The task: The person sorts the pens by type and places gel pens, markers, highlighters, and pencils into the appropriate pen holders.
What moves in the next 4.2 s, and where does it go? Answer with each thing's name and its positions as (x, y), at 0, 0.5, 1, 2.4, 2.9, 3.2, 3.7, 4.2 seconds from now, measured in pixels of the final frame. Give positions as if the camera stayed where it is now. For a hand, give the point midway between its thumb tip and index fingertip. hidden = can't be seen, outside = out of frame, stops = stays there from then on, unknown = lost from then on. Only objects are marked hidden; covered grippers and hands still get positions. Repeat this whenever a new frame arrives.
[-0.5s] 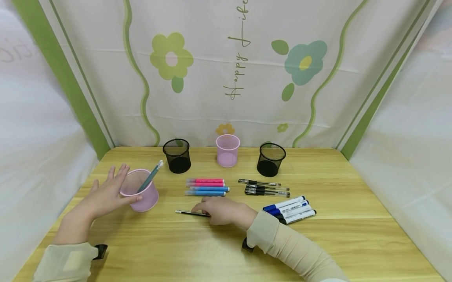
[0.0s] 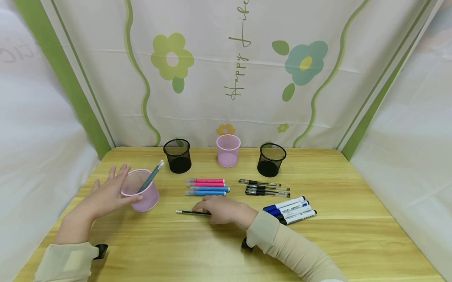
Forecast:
black pencil with white eraser: (197, 213) (197, 199) (195, 183) (186, 169) (172, 162) (167, 159) (155, 168) (148, 181)
right hand: (202, 217) (200, 201) (199, 188) (181, 173) (166, 167) (160, 162) (149, 169) (151, 169)

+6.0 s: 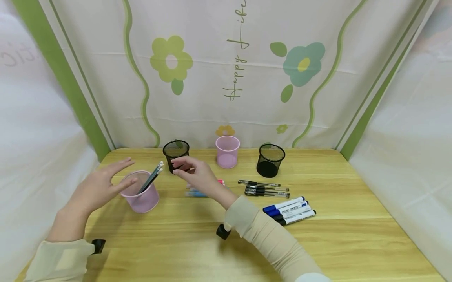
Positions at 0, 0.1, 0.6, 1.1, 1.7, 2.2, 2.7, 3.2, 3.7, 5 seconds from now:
left hand: (132, 172) (132, 170) (140, 159) (162, 156) (195, 152) (199, 150) (189, 149) (177, 146) (170, 147) (171, 146)
right hand: (170, 168) (173, 168) (184, 168) (195, 169) (204, 168) (205, 176) (202, 186) (203, 193) (203, 196) (203, 197)

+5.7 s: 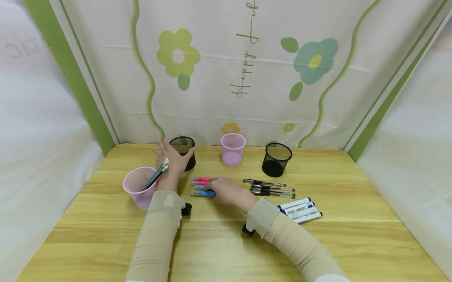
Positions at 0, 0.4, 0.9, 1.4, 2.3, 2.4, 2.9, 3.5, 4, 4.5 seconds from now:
blue highlighter pen: (209, 193) (211, 189) (216, 178) (215, 154) (204, 131) (202, 130) (195, 133) (185, 150) stops
right hand: (209, 196) (212, 192) (215, 181) (215, 157) (202, 129) (201, 128) (195, 129) (195, 137) (197, 140) (198, 141)

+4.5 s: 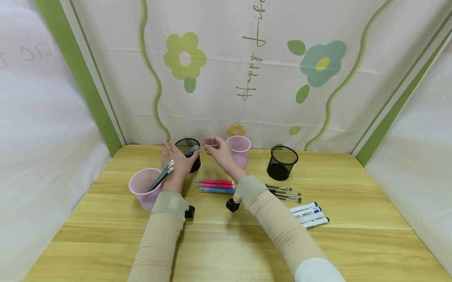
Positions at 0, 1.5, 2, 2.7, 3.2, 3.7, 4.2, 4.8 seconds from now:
pink highlighter pen: (215, 182) (215, 182) (215, 182) (214, 181) (215, 179) (219, 174) (220, 168) (220, 157)
right hand: (203, 143) (210, 179) (211, 181) (212, 181) (213, 181) (213, 176) (216, 169) (216, 155)

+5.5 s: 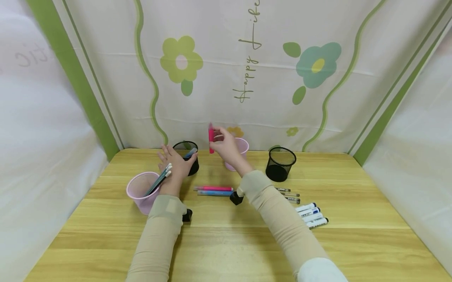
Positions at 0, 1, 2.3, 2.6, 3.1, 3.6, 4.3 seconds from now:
pink highlighter pen: (211, 139) (190, 154) stops
right hand: (209, 136) (200, 136) (204, 150) (205, 155) (209, 168) (209, 181) (210, 186)

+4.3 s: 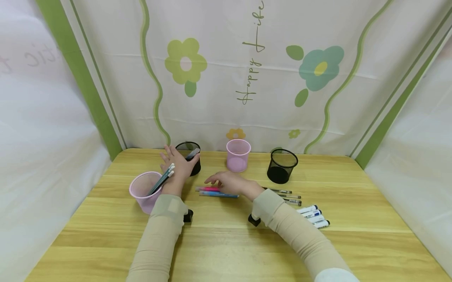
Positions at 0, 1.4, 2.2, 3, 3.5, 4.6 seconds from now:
pink highlighter pen: (213, 190) (215, 186) (220, 176) (220, 161) (218, 148) (200, 141)
right hand: (212, 187) (214, 187) (216, 178) (217, 160) (215, 145) (202, 135)

